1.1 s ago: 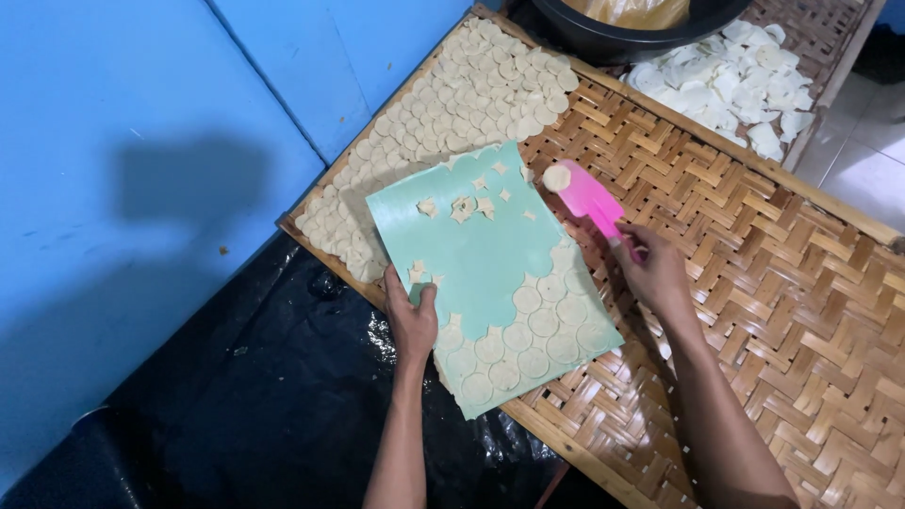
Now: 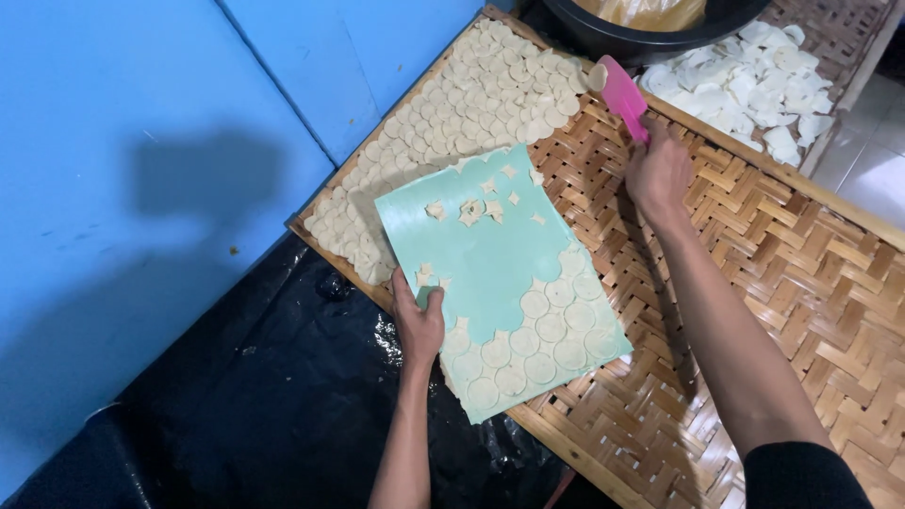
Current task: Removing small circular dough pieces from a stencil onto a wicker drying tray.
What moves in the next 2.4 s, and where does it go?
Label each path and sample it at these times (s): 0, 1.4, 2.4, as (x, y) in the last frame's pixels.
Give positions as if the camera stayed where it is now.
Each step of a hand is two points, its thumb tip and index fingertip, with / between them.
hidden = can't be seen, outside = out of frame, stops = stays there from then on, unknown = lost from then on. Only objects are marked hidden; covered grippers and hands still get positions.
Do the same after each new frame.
green plastic stencil sheet: (502, 280) (486, 269) (488, 277)
pink plastic spatula: (624, 99) (545, 315) (511, 284)
left hand: (437, 290)/(405, 264) (410, 275)/(410, 255) (430, 281)/(418, 261)
right hand: (643, 144)/(644, 119) (588, 359)/(583, 332) (550, 329)/(546, 307)

